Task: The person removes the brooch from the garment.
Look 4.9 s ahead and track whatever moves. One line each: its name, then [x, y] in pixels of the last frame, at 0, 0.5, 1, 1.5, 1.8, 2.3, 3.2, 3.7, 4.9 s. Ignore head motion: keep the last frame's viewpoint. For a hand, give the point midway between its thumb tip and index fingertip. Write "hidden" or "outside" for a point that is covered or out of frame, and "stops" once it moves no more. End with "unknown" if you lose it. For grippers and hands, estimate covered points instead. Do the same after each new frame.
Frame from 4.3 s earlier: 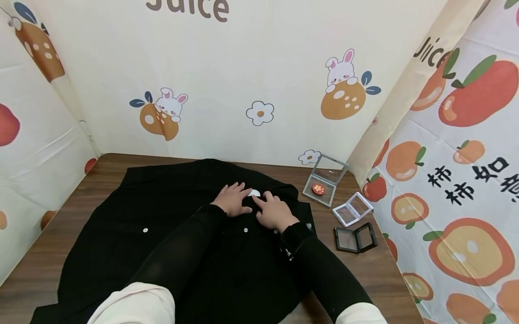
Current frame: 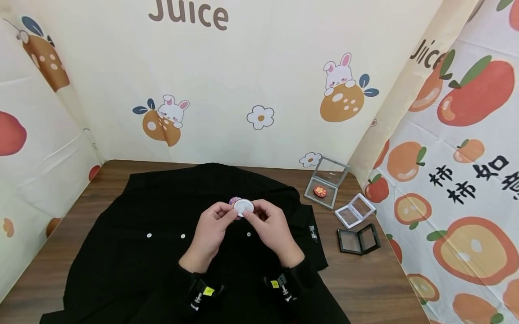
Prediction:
round brooch with pale patterned face and white back: [243, 208] [244, 211] [246, 213] [245, 213] [246, 213] [245, 213] [241, 220] [242, 225] [255, 228]
left hand: [237, 212] [237, 216] [238, 218] [238, 219] [238, 219] [237, 219] [234, 220] [235, 226] [223, 239]
right hand: [244, 211] [243, 214] [245, 215] [246, 214] [245, 215] [245, 215] [244, 221] [242, 227] [254, 229]

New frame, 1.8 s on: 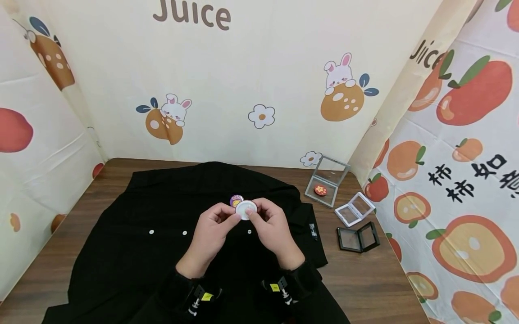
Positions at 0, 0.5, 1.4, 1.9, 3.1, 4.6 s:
round brooch with pale patterned face and white back: [247, 210] [246, 210] [242, 217] [243, 222] [256, 225] [325, 212]
left hand: [239, 215] [239, 216] [235, 216] [236, 222] [225, 235] [220, 243]
right hand: [246, 211] [246, 212] [245, 217] [243, 223] [255, 226] [324, 213]

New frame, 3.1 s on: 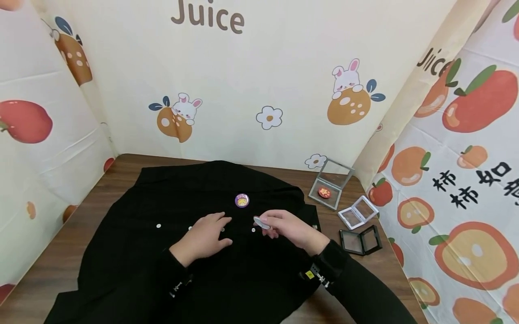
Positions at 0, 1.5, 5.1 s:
round brooch with pale patterned face and white back: [261, 222] [329, 213] hidden
right hand: [260, 223] [328, 214] unknown

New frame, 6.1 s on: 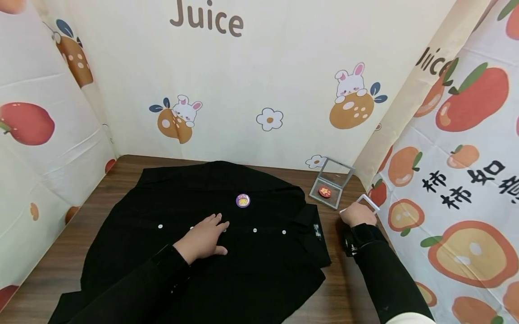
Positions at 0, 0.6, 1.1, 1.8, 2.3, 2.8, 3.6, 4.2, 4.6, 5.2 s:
right hand: [352, 216] [350, 219] [349, 217] [296, 203] [263, 205] [253, 204] [252, 205] [253, 207] [251, 206] [248, 205]

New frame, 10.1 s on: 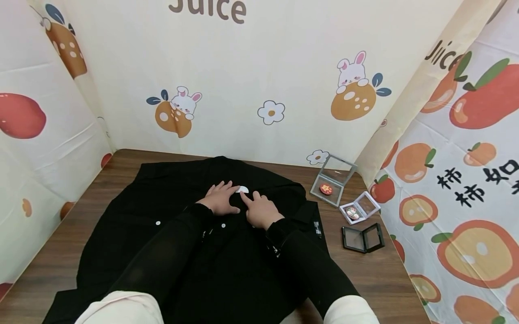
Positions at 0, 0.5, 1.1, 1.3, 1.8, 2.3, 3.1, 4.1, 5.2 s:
round purple and yellow brooch with white back: [242, 190] [241, 190] [242, 190] [243, 189] [243, 189] [242, 189] [233, 188] [242, 188] [240, 217]
left hand: [239, 199] [232, 190] [230, 189] [230, 188] [234, 191] [231, 189] [224, 190] [235, 189] [232, 219]
right hand: [243, 202] [243, 201] [243, 201] [244, 201] [243, 200] [243, 201] [243, 201] [245, 190] [242, 212]

